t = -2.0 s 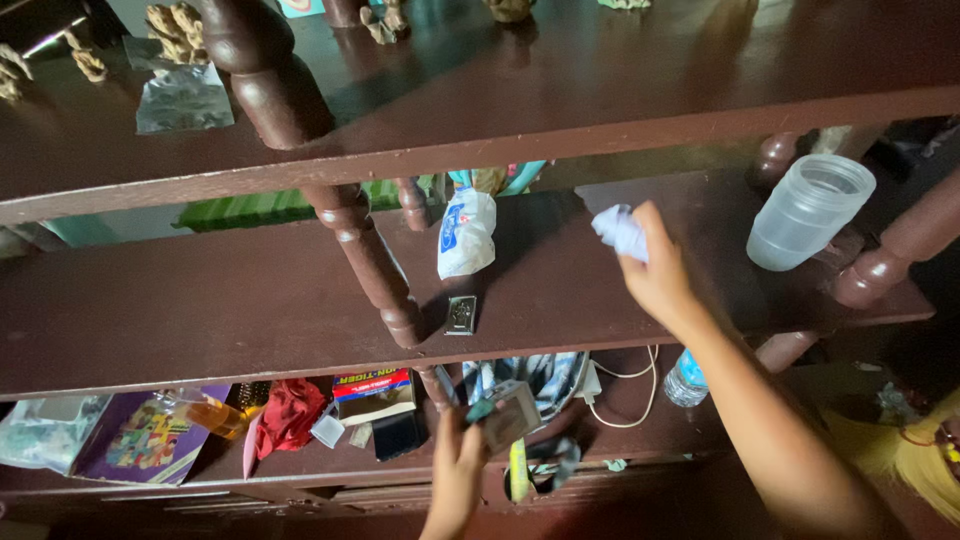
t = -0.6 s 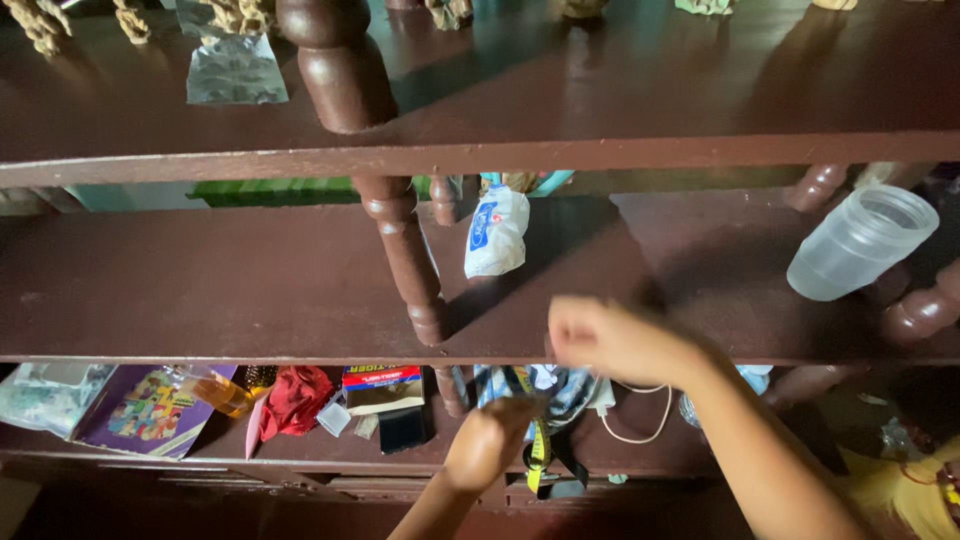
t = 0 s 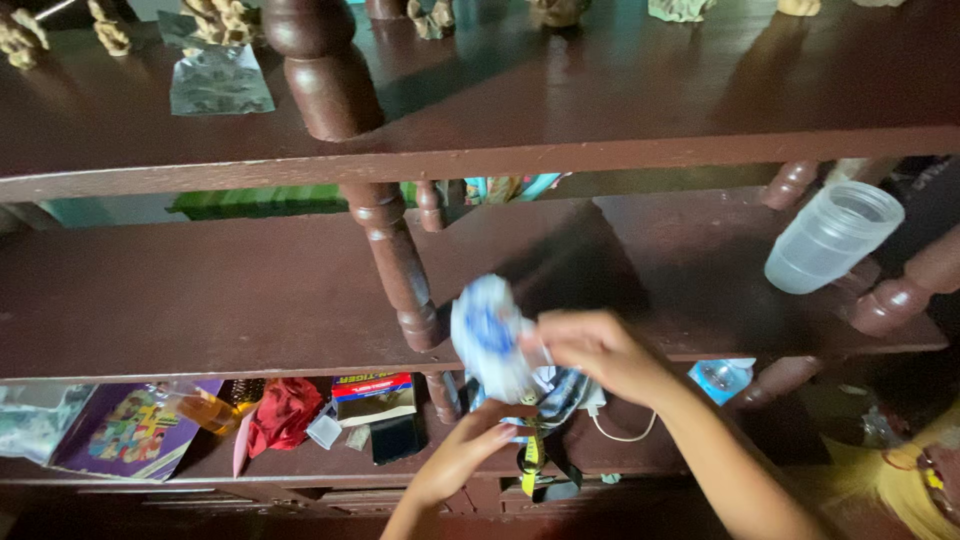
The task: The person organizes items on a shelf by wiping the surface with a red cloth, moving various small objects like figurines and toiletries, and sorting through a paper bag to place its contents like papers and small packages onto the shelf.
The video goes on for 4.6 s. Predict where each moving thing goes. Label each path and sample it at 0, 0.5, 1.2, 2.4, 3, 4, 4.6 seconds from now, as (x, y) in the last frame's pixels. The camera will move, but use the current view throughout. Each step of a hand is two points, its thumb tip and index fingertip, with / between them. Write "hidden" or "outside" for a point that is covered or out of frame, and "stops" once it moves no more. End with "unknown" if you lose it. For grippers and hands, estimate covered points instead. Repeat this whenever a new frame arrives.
white and blue plastic packet: (492, 336) (499, 392) (528, 374) stops
translucent plastic tumbler: (831, 237) (831, 237) (781, 257) (587, 407) stops
dark brown wallet: (855, 279) hidden hidden hidden (816, 248) hidden hidden
left hand: (513, 425)/(532, 406) (471, 392)/(473, 377) (512, 382)/(480, 365) (497, 395)/(469, 371) (472, 409)/(442, 392) (449, 427)/(452, 420) (312, 532)/(321, 524)
right hand: (550, 355)/(525, 348) (706, 294)/(695, 280) (813, 267)/(798, 261) (780, 232)/(816, 215) (821, 241)/(806, 239) (765, 501)/(785, 521) (366, 495)/(393, 492)

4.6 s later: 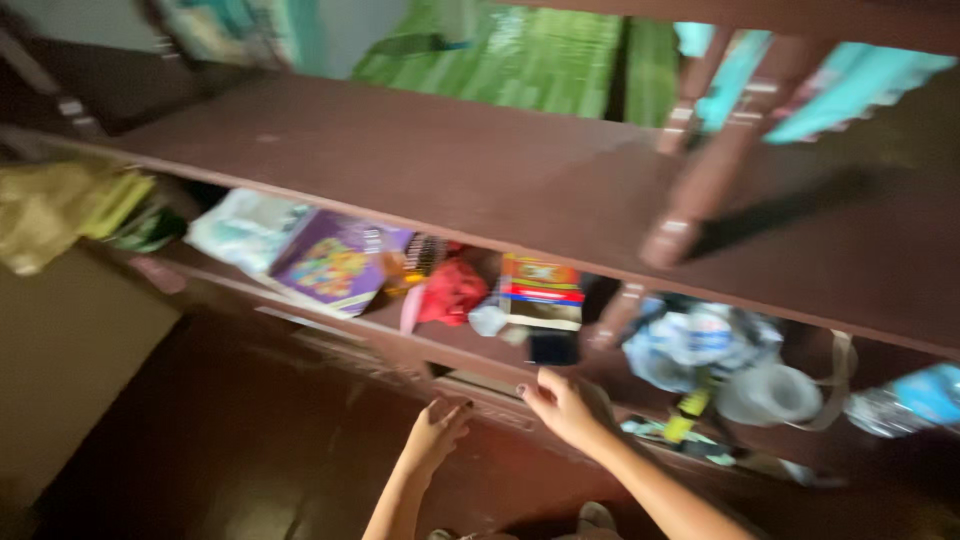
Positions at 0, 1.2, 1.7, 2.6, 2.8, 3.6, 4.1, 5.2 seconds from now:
red cloth: (451, 291) (510, 303) (566, 329) (253, 286) (186, 291) (47, 137) (58, 106) (60, 110)
shiny red plastic sachet of wax: hidden hidden hidden (159, 326) (73, 338) (35, 218) (53, 109) (63, 106)
left hand: (466, 405)/(467, 401) (480, 270)/(481, 276) (538, 254)/(534, 252) (149, 338)/(144, 352) (65, 342)/(56, 356) (10, 196)/(10, 192) (40, 92)/(51, 113) (97, 97)/(101, 105)
right hand: (524, 391)/(547, 396) (512, 288)/(520, 283) (576, 330)/(573, 307) (279, 271)/(282, 249) (204, 276)/(212, 257) (53, 135)/(68, 103) (65, 116)/(84, 100) (83, 142)/(84, 100)

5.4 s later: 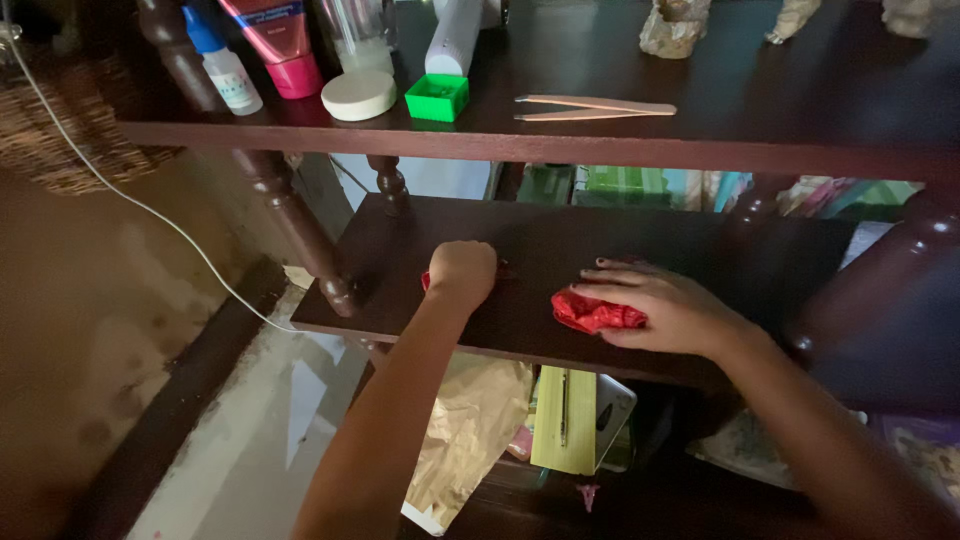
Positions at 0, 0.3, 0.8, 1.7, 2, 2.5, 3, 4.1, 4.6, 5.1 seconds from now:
red cloth: (597, 310) (592, 306) (592, 283) (449, 261) (603, 228) (462, 296) (408, 226) (406, 210) (583, 252) (434, 291)
shiny red plastic sachet of wax: (430, 280) (430, 278) (399, 332) (338, 402) (355, 382) (344, 370) (337, 240) (337, 232) (339, 236) (340, 242)
left hand: (478, 267)/(474, 278) (476, 268)/(472, 276) (384, 301)/(383, 303) (321, 369)/(341, 383) (337, 344)/(355, 348) (323, 337)/(340, 340) (321, 218)/(325, 212) (321, 198)/(331, 205) (320, 203)/(332, 209) (320, 206)/(331, 212)
right hand: (603, 341)/(576, 290) (595, 317)/(583, 292) (599, 286)/(592, 265) (433, 287)/(443, 270) (563, 248)/(575, 235) (461, 336)/(440, 309) (375, 251)/(362, 226) (355, 243)/(339, 222) (585, 273)/(570, 252) (376, 305)/(365, 276)

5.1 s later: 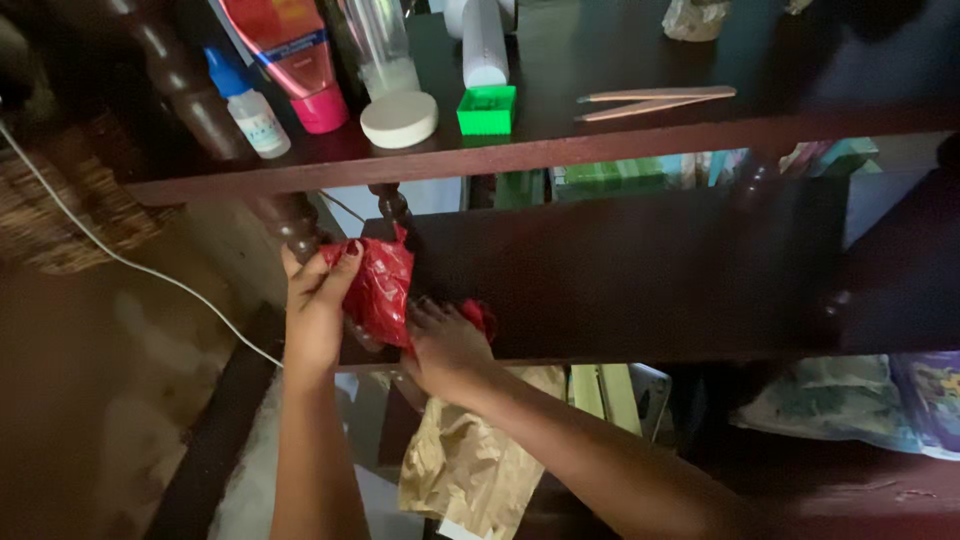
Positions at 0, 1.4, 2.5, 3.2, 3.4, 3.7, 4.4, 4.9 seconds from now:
red cloth: (471, 320) hidden (488, 317) (513, 235) (488, 269) (757, 220) (897, 345) (850, 241)
shiny red plastic sachet of wax: (377, 288) (367, 309) (360, 309) (363, 304) (360, 301) (354, 300) (759, 320) (922, 231)
left hand: (351, 254)/(362, 258) (351, 268)/(363, 267) (328, 278)/(338, 263) (335, 266)/(345, 258) (333, 267)/(340, 262) (326, 274)/(321, 281) (737, 275)/(740, 240) (910, 185)/(905, 186)
right hand: (413, 346)/(397, 317) (303, 394)/(290, 357) (485, 326)/(468, 304) (496, 247)/(495, 244) (480, 274)/(471, 259) (700, 246)/(709, 251) (924, 364)/(876, 327) (843, 285)/(826, 279)

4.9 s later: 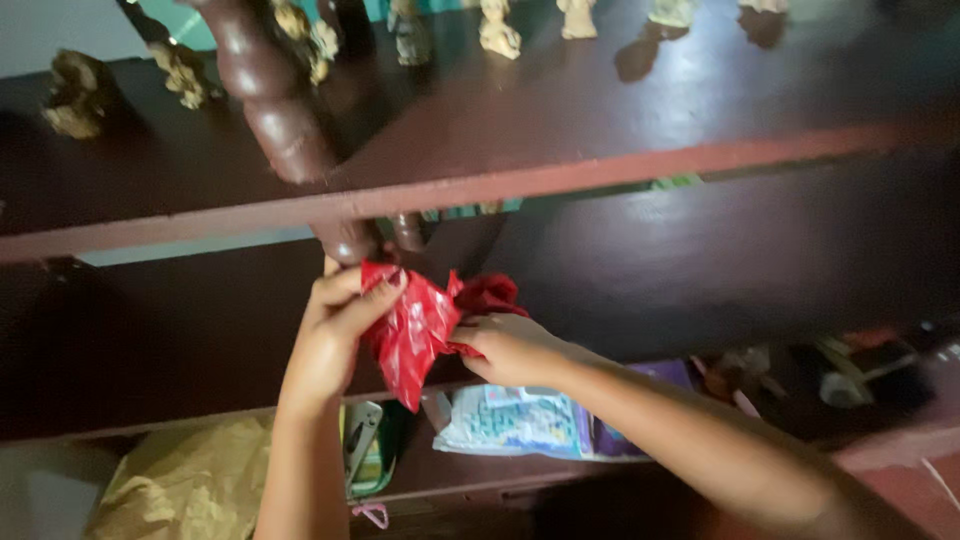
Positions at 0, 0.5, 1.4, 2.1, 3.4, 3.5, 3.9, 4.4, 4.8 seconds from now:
red cloth: (487, 300) (532, 264) (530, 320) (505, 253) (503, 314) (598, 270) (921, 224) stops
shiny red plastic sachet of wax: (410, 330) (443, 316) (452, 315) (454, 298) (353, 318) (334, 314) (615, 311) (677, 265) (671, 249)
left hand: (392, 288)/(403, 284) (421, 287)/(434, 285) (425, 287)/(438, 289) (425, 268)/(436, 263) (319, 303)/(313, 303) (297, 304)/(290, 305) (602, 280)/(581, 282) (681, 244)/(656, 249) (674, 249)/(651, 251)
right hand: (476, 346)/(467, 338) (509, 248)/(490, 236) (492, 346)/(472, 328) (524, 250)/(520, 239) (522, 330)/(513, 325) (608, 300)/(599, 295) (927, 237)/(927, 204) (925, 240)/(926, 204) (916, 236)/(917, 200)

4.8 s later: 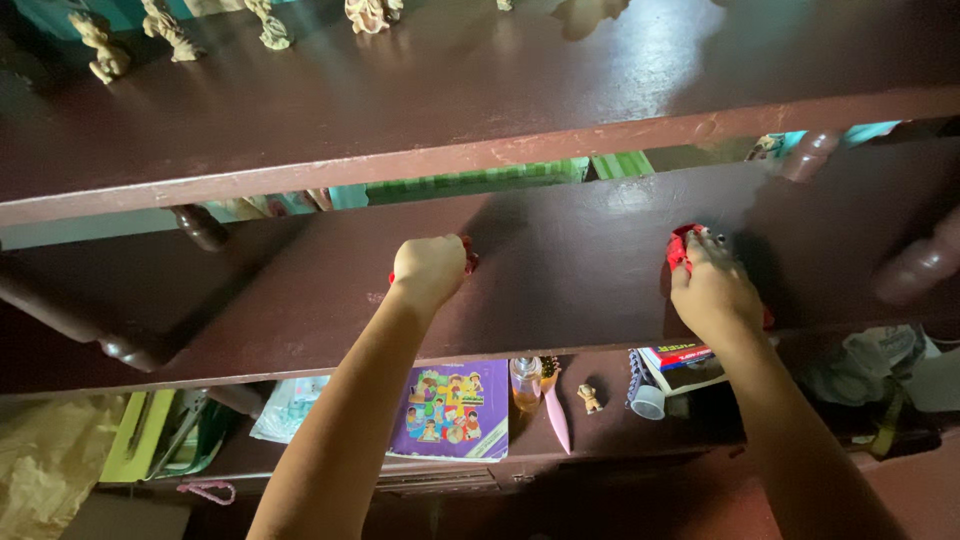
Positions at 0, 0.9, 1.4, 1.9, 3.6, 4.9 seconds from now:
red cloth: (689, 251) (561, 269) (578, 236) (302, 291) (314, 298) (693, 201)
shiny red plastic sachet of wax: (463, 261) (261, 301) (90, 299) (115, 303) (155, 289) hidden
left hand: (462, 261)/(447, 261) (246, 258)/(246, 258) (66, 283)/(70, 291) (87, 274)/(95, 267) (129, 259)/(141, 259) unknown
right hand: (681, 266)/(694, 232) (547, 253)/(550, 250) (555, 251)/(556, 242) (324, 304)/(322, 297) (338, 311)/(333, 307) (669, 207)/(672, 212)

